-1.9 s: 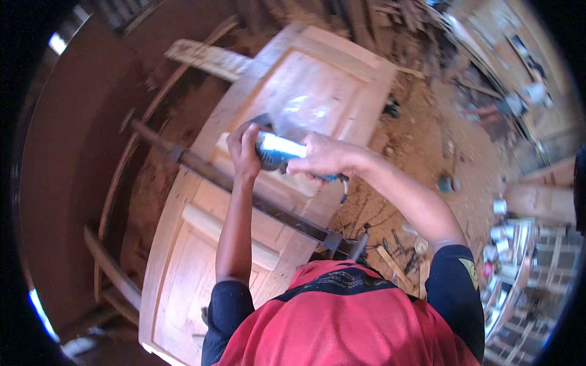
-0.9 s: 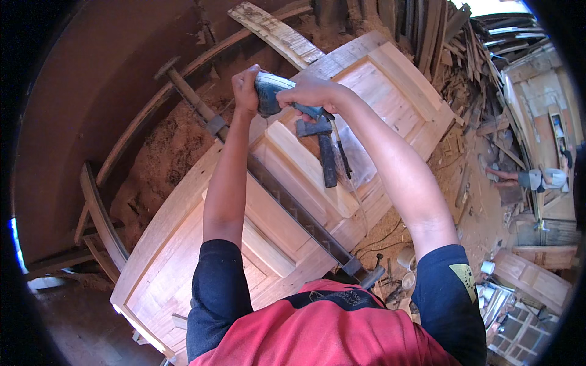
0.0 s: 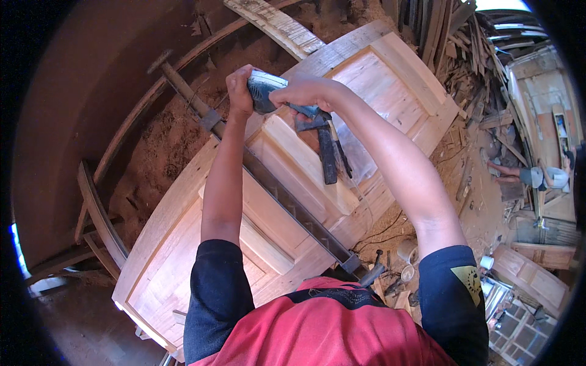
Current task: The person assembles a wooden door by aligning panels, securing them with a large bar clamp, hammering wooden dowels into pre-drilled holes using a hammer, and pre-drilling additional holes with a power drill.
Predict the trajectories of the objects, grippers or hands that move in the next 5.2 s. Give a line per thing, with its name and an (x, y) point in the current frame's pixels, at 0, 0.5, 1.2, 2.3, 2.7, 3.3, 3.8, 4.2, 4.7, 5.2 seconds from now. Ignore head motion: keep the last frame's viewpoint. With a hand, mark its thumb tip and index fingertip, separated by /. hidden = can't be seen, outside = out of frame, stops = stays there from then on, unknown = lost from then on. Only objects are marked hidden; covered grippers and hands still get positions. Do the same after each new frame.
blue power drill: (267, 91) (268, 93) (271, 100) (173, 178) (175, 176) (171, 177) (174, 176) (178, 176) (182, 178) (195, 195)
left hand: (247, 68)/(260, 74) (249, 70)/(261, 77) (250, 79)/(262, 85) (146, 161)/(164, 158) (148, 162)/(166, 156) (148, 164)/(164, 159) (153, 164)/(167, 160) (158, 166)/(173, 161) (161, 169)/(175, 166) (165, 178)/(166, 167)
right hand: (273, 104)/(285, 108) (275, 105)/(287, 110) (276, 111)/(286, 116) (180, 198)/(195, 192) (180, 195)/(194, 191) (178, 198)/(190, 192) (180, 196)/(193, 192) (186, 194)/(198, 191) (188, 196)/(200, 190) (206, 233)/(225, 225)

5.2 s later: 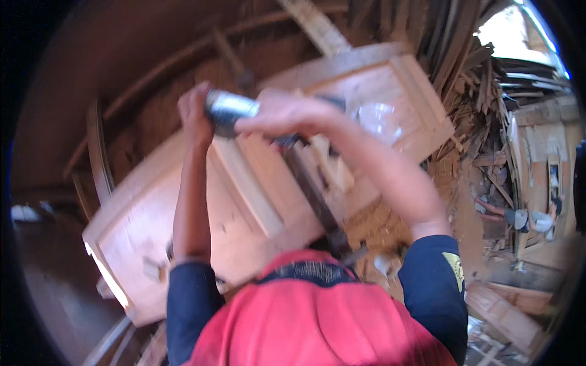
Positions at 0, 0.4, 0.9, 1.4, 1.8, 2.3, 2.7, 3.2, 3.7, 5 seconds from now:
blue power drill: (233, 112) (295, 218) (297, 246) (295, 250) (295, 252) (290, 253) (289, 250) (286, 245) (323, 256) (395, 159)
left hand: (206, 96)/(210, 89) (268, 195)/(278, 199) (268, 228)/(280, 226) (266, 233)/(280, 227) (267, 235)/(279, 229) (264, 243)/(274, 230) (266, 241)/(274, 229) (264, 239)/(274, 229) (278, 239)/(291, 221) (363, 133)/(362, 133)
right hand: (241, 133)/(255, 139) (308, 235)/(318, 235) (311, 264)/(320, 259) (309, 267)/(319, 261) (308, 269)/(324, 265) (306, 269)/(321, 264) (305, 267)/(320, 262) (301, 260)/(307, 254) (341, 286)/(331, 268) (377, 191)/(395, 177)

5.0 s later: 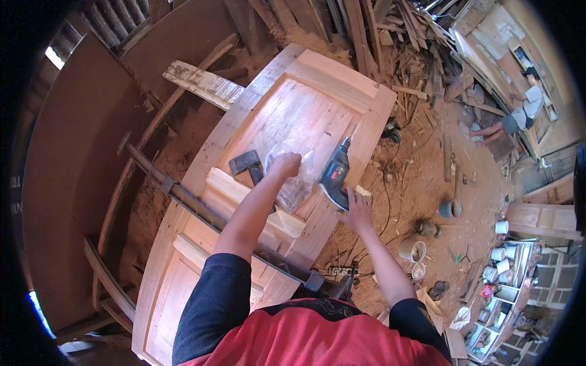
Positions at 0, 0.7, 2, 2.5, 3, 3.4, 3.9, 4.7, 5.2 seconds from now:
claw hammer with orange and black handle: (211, 342) (211, 342) (211, 342) (211, 342) (211, 342) (211, 342) (208, 340) (251, 281) (219, 257)
small wooden dowel: hidden hidden (242, 199) (280, 306) (282, 315) (245, 332) outside hidden hidden
small wooden dowel: hidden hidden (229, 192) (258, 304) (202, 314) (196, 298) (196, 298) (188, 288) (176, 235)
small wooden dowel: hidden hidden (237, 191) (259, 310) (209, 311) (193, 291) stops
small wooden dowel: hidden hidden (249, 193) (261, 306) (211, 314) (203, 299) stops
left hand: (292, 167)/(294, 166) (289, 180)/(291, 180) (241, 202)/(247, 198) (265, 305)/(269, 300) (211, 312)/(214, 309) (245, 335)/(246, 328) outside/(216, 364) (188, 284)/(186, 281) (173, 234)/(172, 232)
right hand: (338, 213)/(349, 188) (355, 253)/(366, 241) (349, 259)/(353, 249) (288, 304)/(288, 300) (287, 311)/(291, 311) (247, 333)/(248, 330) (238, 343)/(229, 334) (276, 292)/(280, 287) (249, 272)/(252, 269)

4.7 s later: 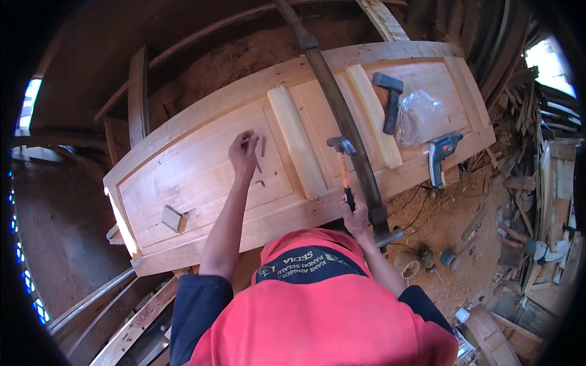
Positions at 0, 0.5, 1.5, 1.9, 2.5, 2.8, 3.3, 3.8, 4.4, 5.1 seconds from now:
claw hammer with orange and black handle: (344, 171) (329, 130) (287, 86) (288, 92) (295, 75) (292, 83) (290, 97) (292, 97) (375, 163) (386, 164)
small wooden dowel: hidden hidden hidden hidden hidden hidden hidden hidden (268, 136) (339, 60)
small wooden dowel: (246, 142) (272, 88) (279, 87) hidden hidden hidden hidden hidden hidden hidden
left hand: (254, 136)/(251, 133) (272, 85)/(271, 82) (276, 88)/(273, 85) (254, 113)/(249, 107) (254, 158)/(242, 150) (254, 159)/(243, 148) (258, 159)/(248, 147) (260, 153)/(253, 146) (273, 131)/(274, 127) (345, 62)/(339, 54)
right hand: (343, 202)/(345, 200) (334, 166)/(335, 166) (299, 113)/(304, 112) (300, 112)/(306, 111) (304, 101)/(310, 101) (306, 108)/(306, 106) (300, 114)/(308, 115) (304, 122)/(311, 125) (368, 191)/(367, 195) (385, 194)/(385, 203)

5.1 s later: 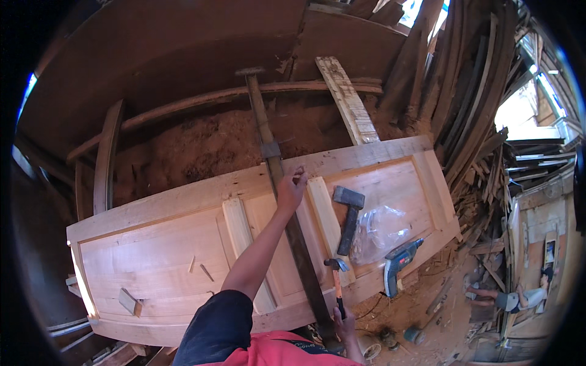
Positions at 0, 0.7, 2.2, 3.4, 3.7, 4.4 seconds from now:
claw hammer with orange and black handle: (338, 285) (338, 289) (338, 191) (335, 193) (333, 193) (342, 191)
small wooden dowel: (299, 174) (303, 157) (312, 175) (314, 177) (314, 176) hidden
left hand: (305, 177)/(301, 166) (308, 158)/(306, 153) (313, 178)/(314, 173) (314, 179)/(312, 176) (313, 180)/(313, 178) (281, 183)/(281, 176)
right hand: (336, 308)/(337, 315) (334, 309)/(337, 314) (331, 220)/(332, 221) (329, 220)/(332, 222) (330, 222)/(333, 223) (333, 214)/(338, 213)

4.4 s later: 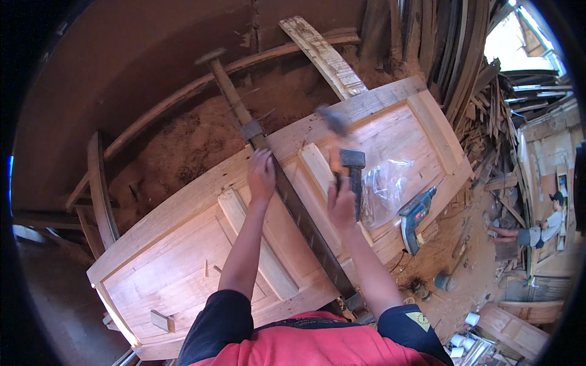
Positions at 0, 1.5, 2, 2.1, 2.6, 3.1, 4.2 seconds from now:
claw hammer with orange and black handle: (336, 156) (326, 146) (316, 162) (320, 159) (390, 265) (376, 298) (324, 331)
small wooden dowel: (206, 268) (206, 268) (206, 268) (206, 268) (204, 266) (278, 293) (288, 293)
left hand: (271, 161)/(270, 154) (251, 234)/(244, 221) (251, 232)/(243, 219) (249, 232)/(242, 220) (203, 268)/(196, 261) (274, 284)/(277, 277) (290, 290)/(290, 283)
right hand: (332, 183)/(337, 180) (326, 183)/(331, 185) (322, 187)/(330, 190) (326, 189)/(333, 192) (374, 296)/(367, 293) (363, 326)/(359, 323) (321, 355)/(323, 349)

